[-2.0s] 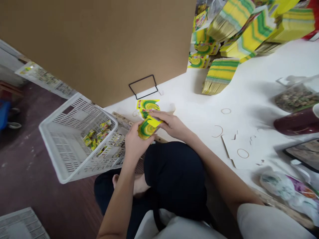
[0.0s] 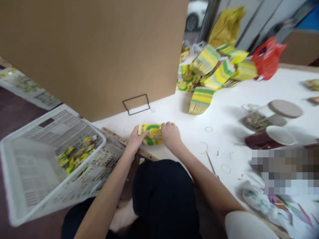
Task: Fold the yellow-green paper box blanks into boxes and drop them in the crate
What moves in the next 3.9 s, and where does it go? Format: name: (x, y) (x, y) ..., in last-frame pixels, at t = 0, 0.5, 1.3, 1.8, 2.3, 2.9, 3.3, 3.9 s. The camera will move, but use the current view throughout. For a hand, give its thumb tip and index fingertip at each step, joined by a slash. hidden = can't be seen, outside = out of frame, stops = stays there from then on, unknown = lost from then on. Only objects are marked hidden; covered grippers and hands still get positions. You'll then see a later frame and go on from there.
yellow-green paper box: (152, 131) (135, 139) (150, 139) (141, 158) (146, 151) (153, 151) (150, 143) (141, 148)
left hand: (148, 130)/(143, 125) (128, 139)/(124, 128) (130, 140)/(135, 135) (124, 156)/(112, 129) (147, 147)/(137, 132) (148, 150)/(144, 137) (145, 145)/(137, 132) (141, 152)/(136, 138)
right hand: (160, 135)/(162, 129) (148, 145)/(151, 139) (144, 150)/(149, 140) (146, 146)/(140, 150) unknown

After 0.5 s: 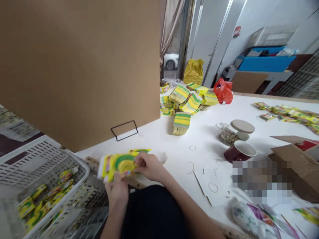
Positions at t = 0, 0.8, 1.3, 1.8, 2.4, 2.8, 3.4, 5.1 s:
yellow-green paper box: (121, 165) (134, 162) (126, 183) (132, 176) (138, 175) (136, 167) (127, 173) hidden
left hand: (114, 166)/(112, 155) (116, 166)/(122, 160) (108, 184)/(99, 157) (134, 173)/(124, 158) (136, 175)/(132, 162) (133, 171)/(125, 157) (128, 178)/(124, 164) unknown
right hand: (136, 170)/(139, 163) (130, 175)/(136, 164) (132, 171)/(127, 177) unknown

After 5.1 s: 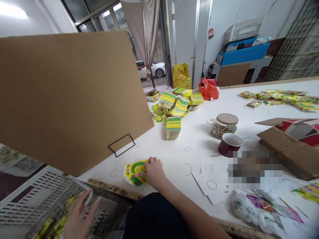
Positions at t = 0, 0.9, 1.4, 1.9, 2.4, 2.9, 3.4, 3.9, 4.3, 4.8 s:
yellow-green paper box: (138, 170) (138, 170) (123, 171) (117, 177) (119, 179) (127, 175) (133, 179) (134, 185) (133, 183) (127, 179)
right hand: (144, 174)/(146, 167) (146, 172)/(145, 164) (134, 176)/(134, 172) (125, 194)/(130, 177) (126, 203)/(127, 176) (136, 170)/(132, 172) (136, 171)/(140, 151) (134, 175)/(124, 180) (131, 186)/(124, 170) (133, 181)/(125, 177)

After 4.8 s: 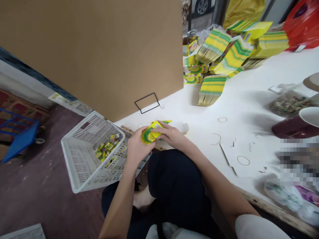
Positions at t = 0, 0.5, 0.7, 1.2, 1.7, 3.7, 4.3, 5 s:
yellow-green paper box: (165, 123) (165, 123) (165, 123) (161, 127) (125, 140) (150, 143) (140, 138) (140, 140)
left hand: (154, 140)/(148, 128) (158, 140)/(151, 129) (146, 139)/(136, 129) (148, 138)/(138, 129) (139, 130)/(148, 126) (164, 146)/(159, 131) (153, 144)/(148, 133) (154, 145)/(148, 133)
right hand: (156, 136)/(149, 131) (156, 135)/(153, 121) (158, 132)/(160, 117) (169, 131)/(171, 127) (153, 146)/(156, 137) unknown

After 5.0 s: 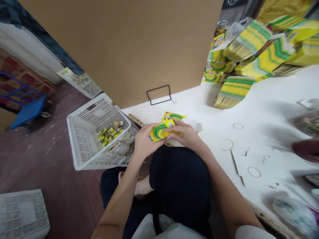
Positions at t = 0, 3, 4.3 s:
yellow-green paper box: (174, 118) (157, 128) (168, 127)
right hand: (167, 136)/(162, 131) (171, 126)/(164, 129) (172, 126)/(165, 114)

